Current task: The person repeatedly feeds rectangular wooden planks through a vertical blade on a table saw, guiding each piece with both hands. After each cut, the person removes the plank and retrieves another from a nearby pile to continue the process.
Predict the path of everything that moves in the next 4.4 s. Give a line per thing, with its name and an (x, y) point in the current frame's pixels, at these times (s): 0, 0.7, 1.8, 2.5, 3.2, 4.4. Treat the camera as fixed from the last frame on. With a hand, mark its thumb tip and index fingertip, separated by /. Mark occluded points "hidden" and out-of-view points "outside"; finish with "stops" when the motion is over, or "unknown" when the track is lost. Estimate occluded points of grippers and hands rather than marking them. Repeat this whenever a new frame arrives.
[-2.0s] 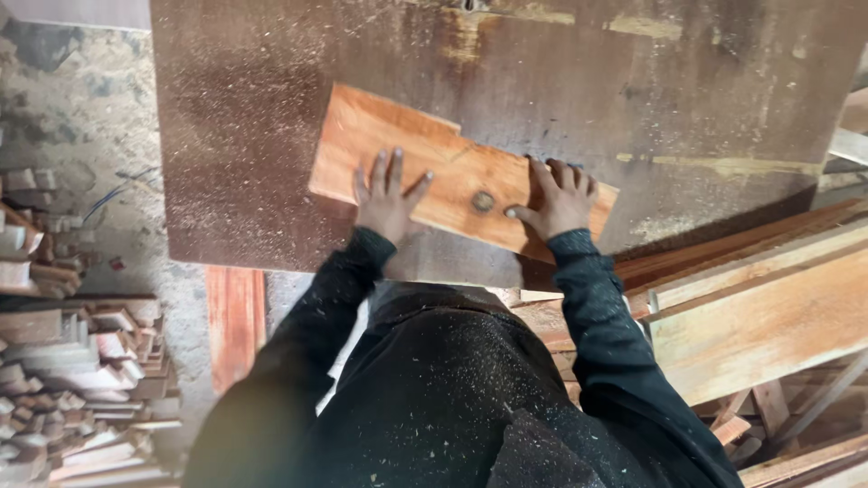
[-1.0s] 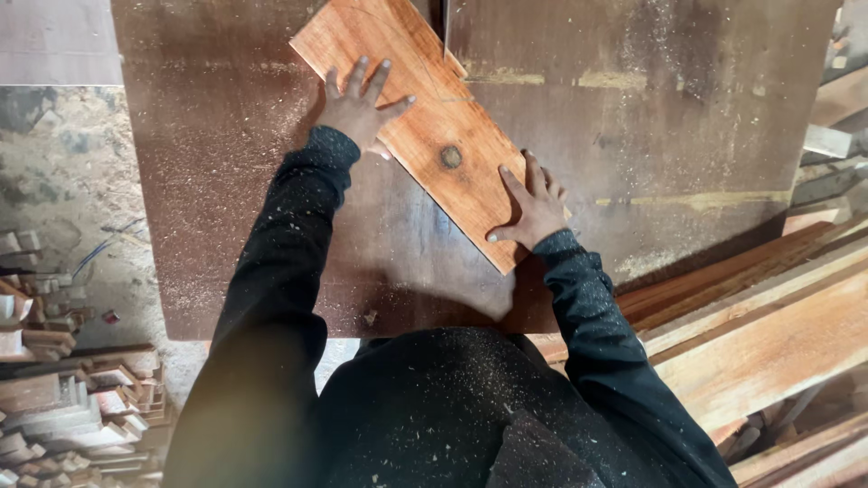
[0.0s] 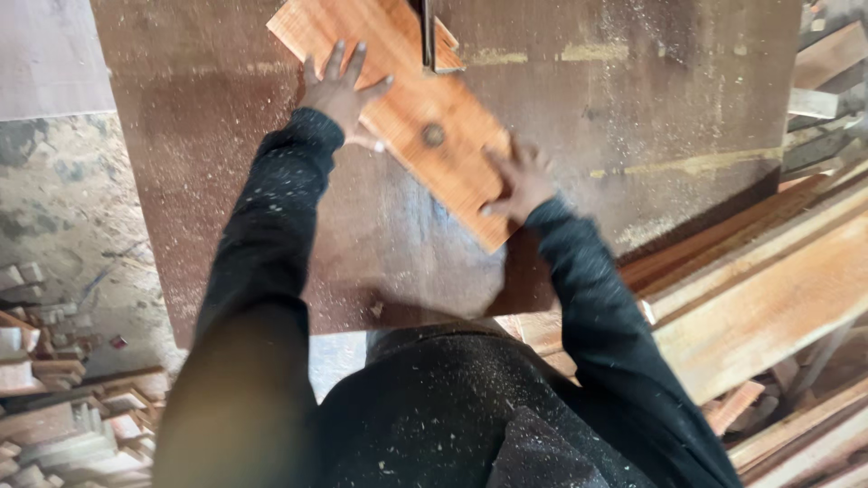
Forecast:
reddish wooden plank with a dark knot: (411, 106) (315, 224) (268, 112) (344, 149) (334, 86) (368, 131)
left hand: (377, 152)/(387, 78) (347, 263)/(344, 186) (328, 161)/(357, 89) (377, 178)/(374, 118) (370, 110)/(357, 44) (410, 146)/(384, 88)
right hand: (475, 217)/(481, 150) (501, 257)/(515, 226) (510, 261)/(526, 233) (514, 259)/(530, 230) stops

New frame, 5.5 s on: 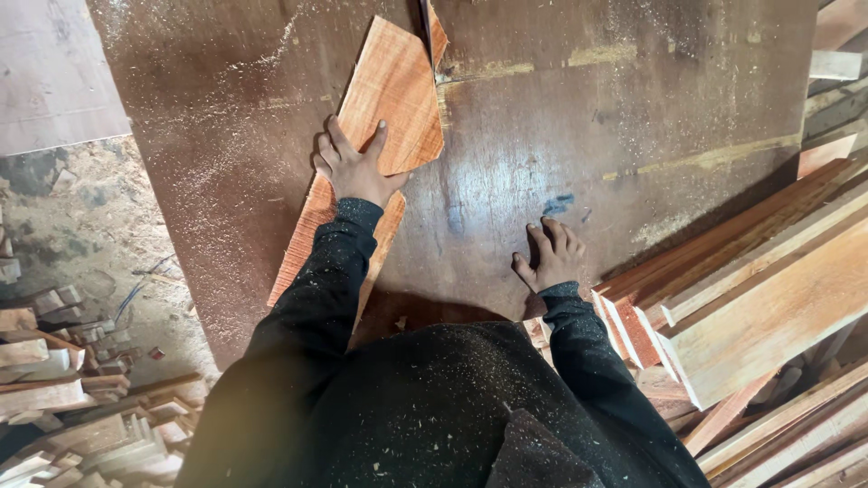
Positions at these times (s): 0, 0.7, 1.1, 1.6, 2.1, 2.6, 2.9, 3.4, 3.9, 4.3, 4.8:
reddish wooden plank with a dark knot: (364, 169) (377, 158) (374, 120) (372, 108) (379, 167) (385, 140) (392, 133) (401, 123) (408, 150) (406, 161) (414, 160)
left hand: (408, 176)/(384, 124) (419, 163)/(383, 117) (413, 116)/(369, 62) (409, 95)/(366, 44) (421, 160)/(381, 114) (423, 126)/(375, 80) (418, 115)/(378, 77) (399, 108)/(379, 73) (408, 139)/(390, 108) (408, 147)/(389, 115) (413, 148)/(390, 118)
right hand: (516, 256)/(532, 225) (511, 255)/(527, 226) (512, 253)/(527, 224) (514, 249)/(528, 220) (509, 254)/(523, 226) (418, 332)/(412, 271) (425, 296)/(428, 243) (444, 277)/(436, 224) (450, 300)/(447, 251) (458, 307)/(450, 258) (482, 293)/(472, 248)

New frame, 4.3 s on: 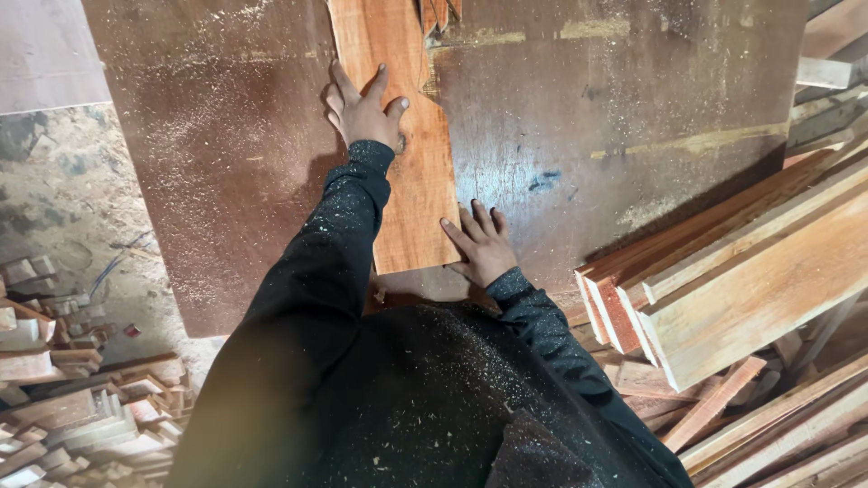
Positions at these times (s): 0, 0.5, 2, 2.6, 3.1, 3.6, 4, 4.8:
reddish wooden plank with a dark knot: (400, 115) (408, 115) (393, 131) (493, 145) (598, 8) outside outside outside
left hand: (403, 101)/(384, 66) (408, 102)/(385, 69) (404, 173)/(372, 146) (457, 262)/(455, 232) (372, 225)/(351, 200) (370, 219)/(349, 196) (373, 219)/(350, 198) (395, 195)/(368, 173)
right hand: (451, 271)/(443, 219) (475, 258)/(467, 210) (442, 216)/(458, 165) (535, 129)/(563, 100) (642, 17)/outside outside outside outside

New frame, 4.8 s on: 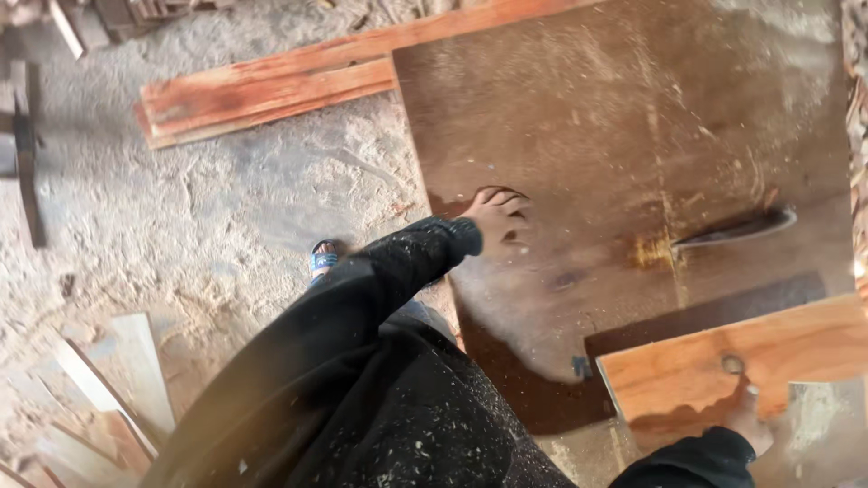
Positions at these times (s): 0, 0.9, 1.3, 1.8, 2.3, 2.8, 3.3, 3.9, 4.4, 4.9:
reddish wooden plank with a dark knot: (753, 366) (182, 270) (217, 461) (323, 416) (85, 19) hidden hidden hidden hidden hidden
left hand: (523, 252)/(530, 223) (213, 317)/(193, 327) (249, 457)/(242, 471) (320, 416)/(312, 421) (161, 164)/(159, 167) (310, 138)/(299, 124) (299, 335)/(286, 326) (461, 315)/(468, 310) outside (669, 455)/(688, 432)
right hand: (758, 392)/(757, 399) (418, 302)/(422, 282) (465, 301)/(466, 292) (472, 276)/(474, 265) (462, 298)/(472, 296) (453, 229)/(456, 220) (483, 392)/(480, 394) outside outside outside

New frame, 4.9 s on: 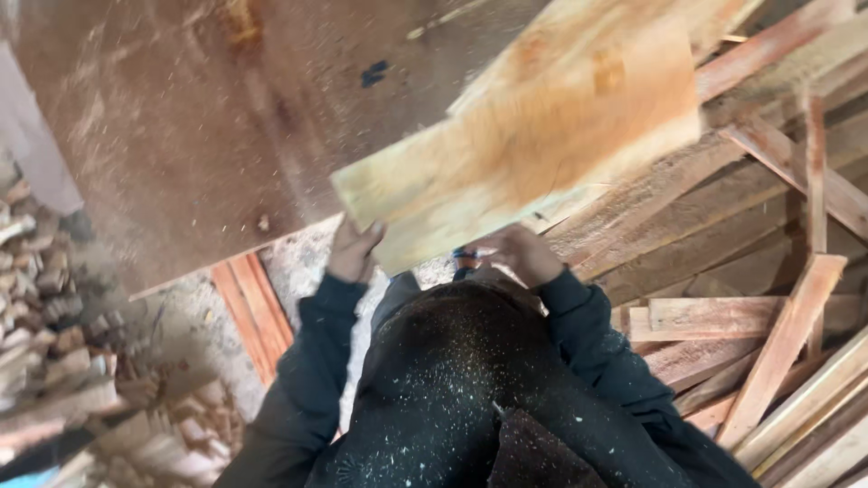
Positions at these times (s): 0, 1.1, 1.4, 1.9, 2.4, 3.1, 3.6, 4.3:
pale yellow-orange wooden plank: (529, 146) (436, 159) (404, 139) (402, 138) (400, 130) (401, 136) (396, 123) (394, 101)
right hand: (528, 227)/(496, 217) (496, 264)/(493, 272) (471, 262)/(465, 268) (473, 274)/(461, 212) (472, 267)/(457, 206) (474, 281)/(459, 225) (467, 266)/(453, 208) (460, 245)/(450, 188)

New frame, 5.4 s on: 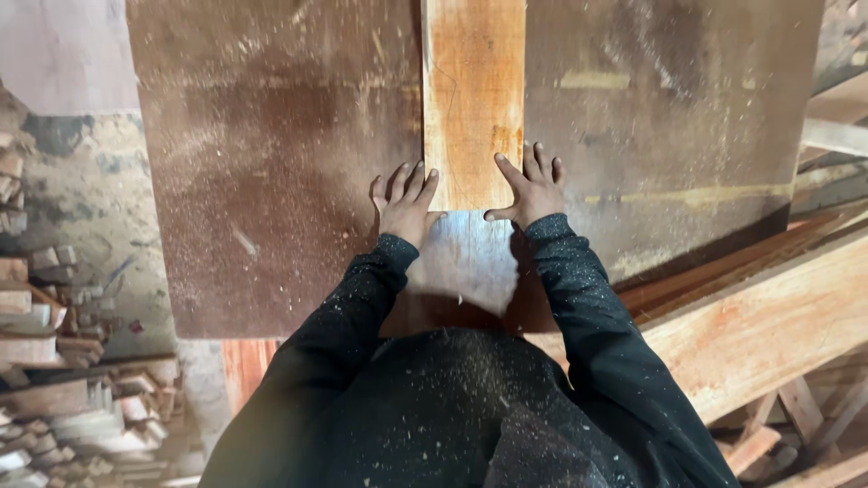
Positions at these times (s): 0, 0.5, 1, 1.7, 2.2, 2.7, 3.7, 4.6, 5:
pale yellow-orange wooden plank: (475, 68) (469, 99) (477, 184) (460, 120) (477, 202) (479, 129) (470, 115) (483, 103) (470, 114)
left hand: (435, 201)/(432, 160) (438, 250)/(425, 211) (345, 256)/(329, 224) (393, 165)/(364, 98) (409, 345)/(387, 290) (448, 268)/(438, 216) (427, 254)/(424, 216) (377, 212)/(383, 180) (370, 208)/(356, 176)
right hand: (488, 215)/(499, 146) (483, 253)/(496, 199) (482, 283)/(472, 254) (470, 184)/(487, 119) (508, 251)/(491, 203) (496, 274)/(492, 220) (478, 258)/(482, 216) (436, 250)/(439, 219) (423, 246)/(429, 201)

